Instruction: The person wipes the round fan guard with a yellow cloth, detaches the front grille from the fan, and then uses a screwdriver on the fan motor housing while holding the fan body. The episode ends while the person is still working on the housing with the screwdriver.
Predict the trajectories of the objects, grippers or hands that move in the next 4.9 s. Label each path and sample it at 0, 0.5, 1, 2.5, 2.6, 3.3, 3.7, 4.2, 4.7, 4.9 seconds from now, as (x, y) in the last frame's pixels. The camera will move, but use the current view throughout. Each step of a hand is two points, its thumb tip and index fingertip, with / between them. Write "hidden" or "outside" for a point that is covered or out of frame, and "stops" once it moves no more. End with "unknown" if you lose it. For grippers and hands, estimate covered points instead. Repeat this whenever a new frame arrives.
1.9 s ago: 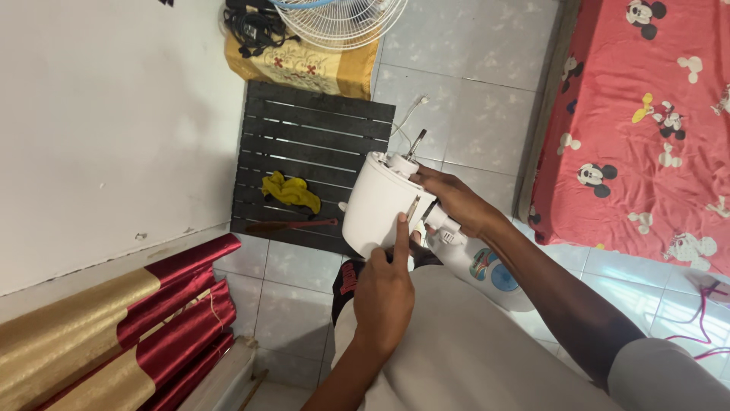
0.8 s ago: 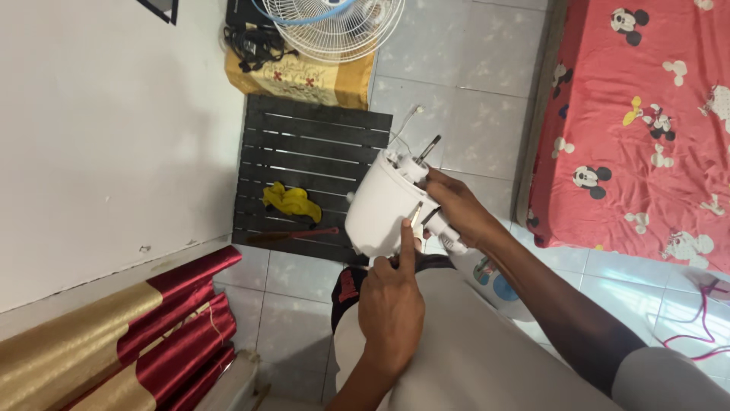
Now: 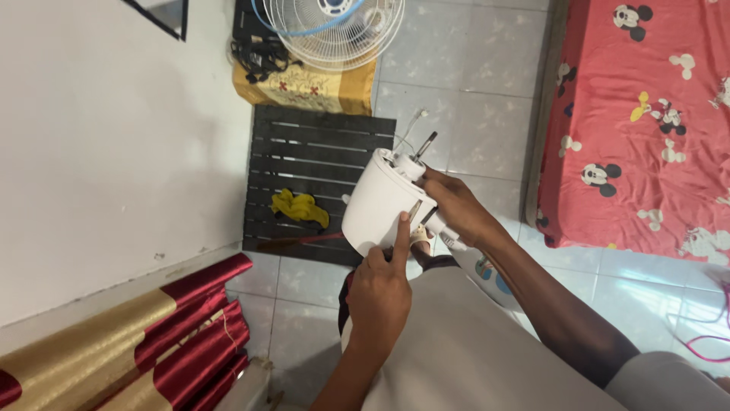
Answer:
white fan body with motor housing: (394, 208) (391, 209) (387, 209) (389, 212) (389, 214) (389, 220) (387, 222) (390, 220) stops
black-handled screwdriver: (409, 217) (413, 219) (401, 225) (402, 225) (403, 226) (394, 240) (403, 224) (398, 248) (406, 243) (404, 235)
left hand: (388, 272)/(401, 217) (403, 272)/(402, 221) (388, 273)/(394, 216) (397, 264)/(399, 212) (397, 268)/(399, 212) (397, 277)/(390, 229) (389, 267)/(392, 222) (403, 277)/(392, 249) (395, 281)/(396, 242) (398, 281)/(397, 238)
right hand: (426, 184)/(407, 174) (425, 187)/(413, 177) (419, 187)/(402, 178) (424, 186)/(407, 188) (423, 189)/(406, 192) (411, 200)/(406, 196) (420, 195)/(405, 204) (422, 194)/(403, 200) (429, 193)/(409, 198) (429, 188)/(407, 191)

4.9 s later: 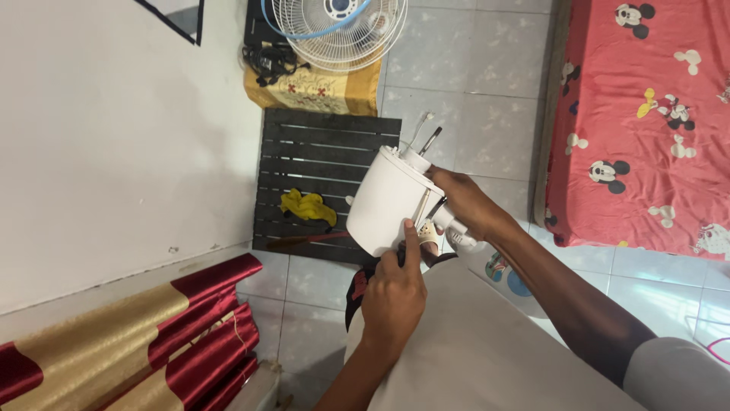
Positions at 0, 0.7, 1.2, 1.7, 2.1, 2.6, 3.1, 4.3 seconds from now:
white fan body with motor housing: (399, 205) (387, 201) (389, 198) (392, 197) (398, 173) (405, 177) (398, 180) (400, 183)
black-handled screwdriver: (412, 223) (400, 217) (404, 213) (398, 220) (393, 212) (394, 219) (394, 225) (401, 227)
left hand: (406, 268)/(405, 224) (395, 272)/(392, 215) (401, 265)/(393, 209) (392, 263)/(391, 213) (397, 237)/(395, 203) (396, 236)/(395, 213) (392, 241)/(393, 219) (379, 282)/(392, 226)
right hand: (435, 176)/(414, 181) (423, 171)/(403, 181) (421, 174)/(403, 175) (422, 169)/(415, 165) (431, 158)/(423, 126) (432, 178)/(426, 135) (434, 191)/(425, 138) (435, 186)/(425, 141)

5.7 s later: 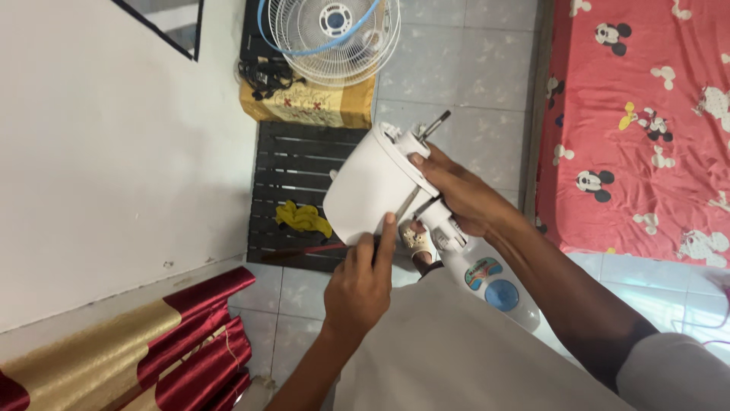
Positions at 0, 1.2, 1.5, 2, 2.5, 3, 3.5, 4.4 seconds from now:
white fan body with motor housing: (386, 191) (372, 199) (371, 199) (392, 194) (403, 227) (391, 224) stops
black-handled screwdriver: (392, 220) (387, 220) (384, 219) (367, 225) (349, 229) (338, 249) (335, 234) (337, 236)
left hand: (376, 256)/(386, 216) (370, 285)/(374, 223) (366, 286)/(370, 227) (345, 278)/(356, 220) (339, 263)/(344, 223) (345, 271)/(338, 245) (352, 243)/(350, 238) (361, 247)/(349, 230)
right hand: (415, 158)/(398, 155) (397, 167)/(386, 164) (393, 168)/(383, 162) (423, 155)/(404, 166) (427, 191)/(412, 178) (404, 221)/(403, 190) (397, 229)/(397, 203) (388, 241)/(392, 201)

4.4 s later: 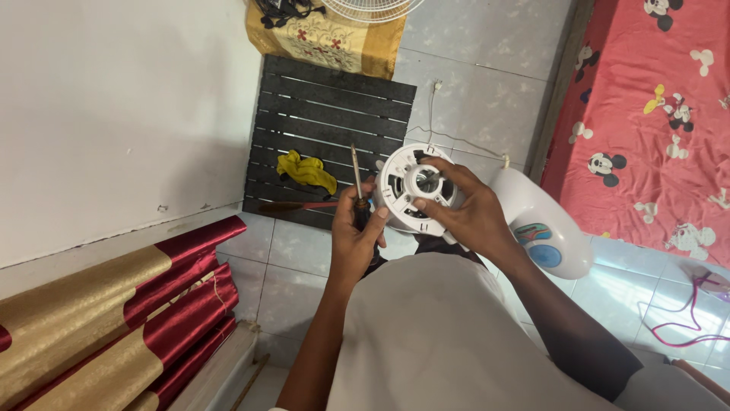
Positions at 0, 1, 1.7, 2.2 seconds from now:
white fan body with motor housing: (419, 192) (404, 171) (402, 171) (398, 182)
black-handled screwdriver: (359, 194) (341, 214) (352, 202) (337, 204)
left hand: (385, 209)/(372, 189) (354, 220)/(355, 210) (382, 215)/(366, 203) (359, 208)/(352, 199)
right hand: (418, 205)/(427, 162) (405, 179)/(414, 144) (405, 171)/(416, 139) (411, 170)/(418, 144)

